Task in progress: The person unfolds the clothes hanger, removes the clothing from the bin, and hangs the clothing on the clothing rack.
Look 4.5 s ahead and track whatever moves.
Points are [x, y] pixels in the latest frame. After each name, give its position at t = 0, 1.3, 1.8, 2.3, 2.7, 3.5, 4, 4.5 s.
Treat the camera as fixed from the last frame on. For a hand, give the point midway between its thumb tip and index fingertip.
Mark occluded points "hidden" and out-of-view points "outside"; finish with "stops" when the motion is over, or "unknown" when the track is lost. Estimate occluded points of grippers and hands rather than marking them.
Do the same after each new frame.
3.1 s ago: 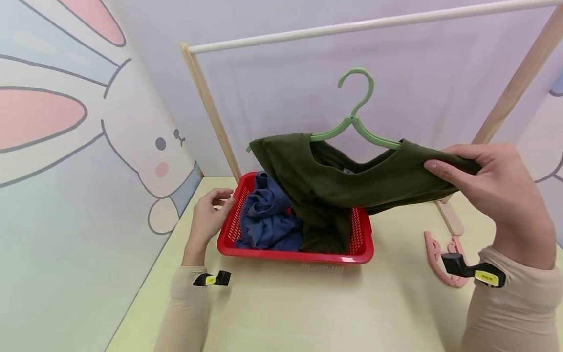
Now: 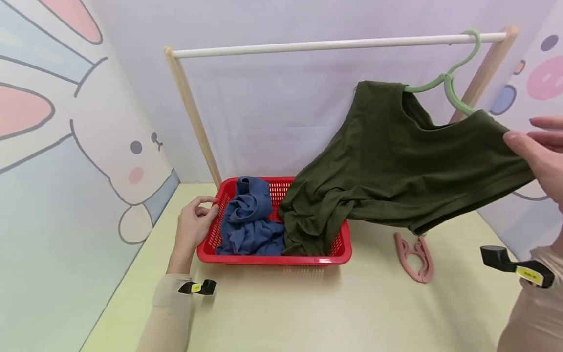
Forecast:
olive green sleeveless shirt: [400, 166] [406, 160] [406, 160] [401, 162] [401, 163] [401, 163] [411, 156] [415, 152]
right hand: [531, 126] [347, 167] [336, 191] [338, 196] [339, 199] [343, 197] [366, 178] [388, 169]

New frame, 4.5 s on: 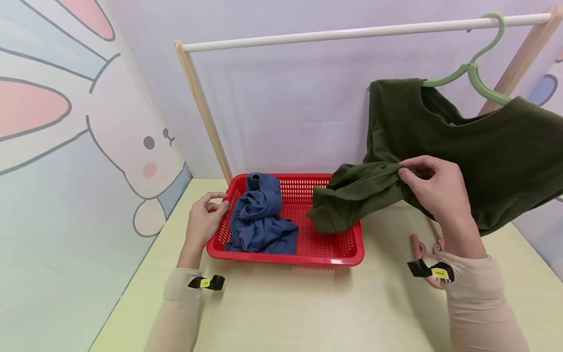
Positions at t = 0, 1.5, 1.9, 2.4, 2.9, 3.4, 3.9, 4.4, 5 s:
olive green sleeveless shirt: [435, 150] [431, 160] stops
right hand: [405, 167] [380, 163] [358, 180] [353, 192] [352, 199] [353, 200] [355, 201] [356, 203] [362, 194]

